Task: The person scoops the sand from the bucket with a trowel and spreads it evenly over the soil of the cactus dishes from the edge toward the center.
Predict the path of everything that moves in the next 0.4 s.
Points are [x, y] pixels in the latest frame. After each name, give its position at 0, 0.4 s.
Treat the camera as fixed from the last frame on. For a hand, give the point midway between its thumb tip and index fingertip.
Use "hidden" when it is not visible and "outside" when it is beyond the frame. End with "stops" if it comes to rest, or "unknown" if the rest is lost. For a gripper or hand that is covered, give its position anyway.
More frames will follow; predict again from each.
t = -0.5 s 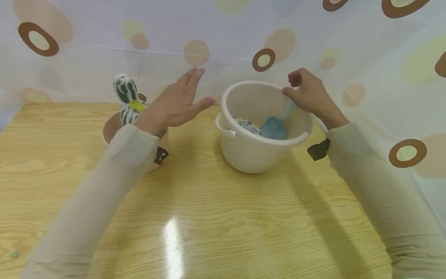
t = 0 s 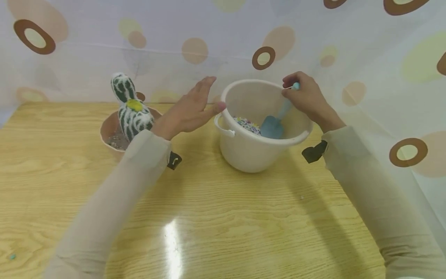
left hand: [225, 92] [234, 100]
right hand: [286, 87] [281, 96]

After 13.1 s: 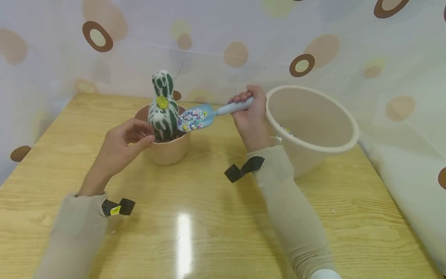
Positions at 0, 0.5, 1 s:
left hand: [162, 134] [149, 122] [152, 125]
right hand: [252, 93] [248, 92] [243, 84]

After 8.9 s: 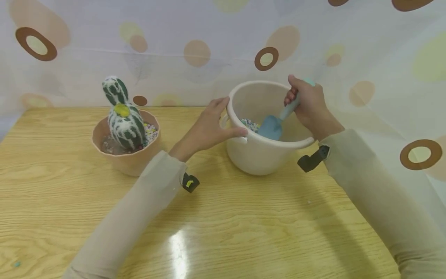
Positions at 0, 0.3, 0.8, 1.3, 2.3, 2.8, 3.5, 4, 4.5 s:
light blue trowel: [280, 119] [283, 125] [273, 125] [273, 115] [279, 106] [286, 102] [279, 102] [270, 101] [256, 100]
right hand: [295, 86] [292, 94] [295, 91] [315, 90] [331, 91] [340, 89] [332, 88] [322, 88] [308, 85]

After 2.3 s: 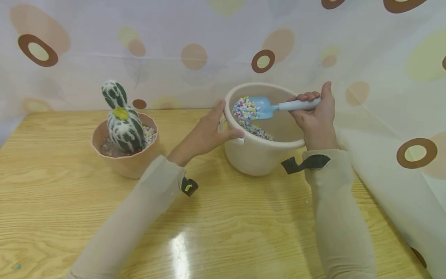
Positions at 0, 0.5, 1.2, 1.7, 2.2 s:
light blue trowel: [275, 108] [282, 103] [275, 103] [267, 102] [253, 101]
left hand: [242, 118] [242, 117] [229, 116] [213, 120] [201, 122]
right hand: [325, 92] [334, 90] [326, 89] [317, 89] [303, 87]

